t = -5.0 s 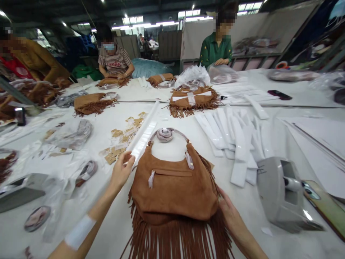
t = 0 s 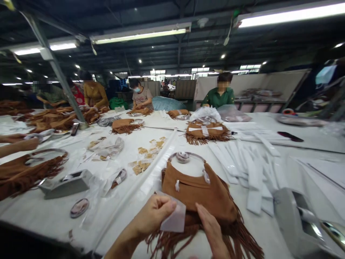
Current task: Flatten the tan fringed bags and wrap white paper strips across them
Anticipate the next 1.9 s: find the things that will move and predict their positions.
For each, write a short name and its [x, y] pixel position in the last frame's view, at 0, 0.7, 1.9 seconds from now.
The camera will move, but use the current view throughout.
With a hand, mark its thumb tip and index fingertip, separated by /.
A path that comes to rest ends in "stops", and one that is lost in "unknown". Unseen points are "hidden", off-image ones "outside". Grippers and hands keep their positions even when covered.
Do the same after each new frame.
tan fringed bag: [195, 197] [195, 217] [195, 198]
white paper strip: [174, 214] outside [196, 250]
left hand: [175, 201]/[167, 215] outside [186, 224]/[199, 215]
right hand: outside/[199, 211] outside outside/[201, 252]

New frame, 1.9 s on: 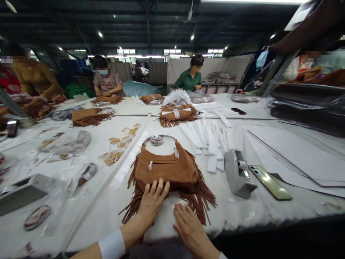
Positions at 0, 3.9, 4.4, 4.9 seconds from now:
tan fringed bag: [167, 171] [169, 178] [169, 177] [168, 173]
white paper strip: [169, 210] hidden hidden [168, 217]
left hand: [160, 193]/[170, 183] [162, 151]/[161, 152] [161, 147]/[160, 146] [165, 211]/[164, 198]

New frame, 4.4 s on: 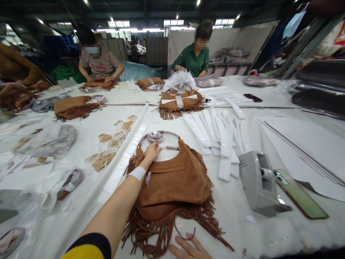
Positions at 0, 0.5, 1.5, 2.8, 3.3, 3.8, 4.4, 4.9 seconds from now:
tan fringed bag: [170, 183] [169, 186] [163, 189] [165, 186] [164, 191] [166, 190] [165, 184] [165, 185]
left hand: [161, 147]/[160, 146] [166, 240]/[163, 224] [133, 228]/[143, 225] [147, 231]/[154, 227] [172, 214]/[172, 193] [167, 179]/[164, 188] [170, 195]/[166, 191] [172, 190]/[163, 194]
right hand: outside/[171, 257] [202, 237]/[200, 229] [210, 239]/[205, 233] [209, 238]/[201, 236] [194, 224]/[194, 207] [174, 207]/[171, 200] [170, 186]/[173, 194] [172, 212]/[175, 195]

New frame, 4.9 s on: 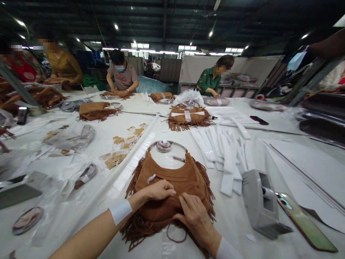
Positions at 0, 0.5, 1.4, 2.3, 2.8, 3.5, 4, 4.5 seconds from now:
left hand: [176, 193]/[168, 197] [175, 190]/[171, 196] [169, 193]/[170, 191] [168, 186]/[171, 186] [169, 187]/[170, 187] [162, 212]/[158, 186] [148, 215]/[154, 210] [143, 211]/[144, 205]
right hand: [175, 214]/[179, 198] [168, 211]/[169, 200] [154, 212]/[158, 197] [158, 219]/[157, 205] [186, 214]/[185, 214] [189, 214]/[182, 212] [190, 218]/[182, 214] [189, 216]/[182, 216]

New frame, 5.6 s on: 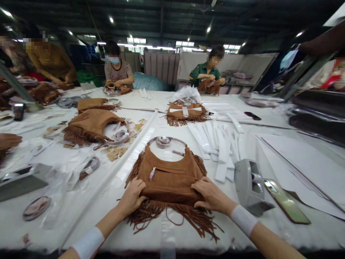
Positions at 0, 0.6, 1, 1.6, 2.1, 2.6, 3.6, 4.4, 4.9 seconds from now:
left hand: [145, 196]/[144, 193] [145, 197]/[152, 187] [155, 198]/[157, 202] [154, 201]/[162, 200] [153, 201]/[162, 201] [153, 201]/[162, 200] [155, 199]/[164, 198] [164, 204]/[162, 197] [156, 207]/[164, 194]
right hand: [194, 206]/[191, 189] [188, 199]/[188, 203] [190, 206]/[187, 204] [210, 185]/[213, 196] [202, 186]/[210, 201] [198, 191]/[210, 201] [199, 215]/[197, 208] unknown

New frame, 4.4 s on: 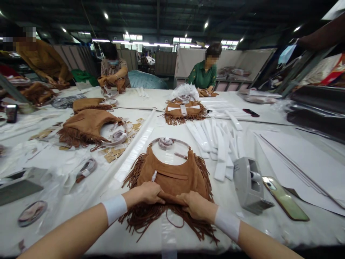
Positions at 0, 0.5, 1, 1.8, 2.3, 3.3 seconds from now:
left hand: [163, 205]/[162, 198] [155, 208]/[163, 194] [157, 209]/[166, 193] [156, 208]/[166, 194] [154, 206]/[164, 195] [153, 205]/[164, 193]

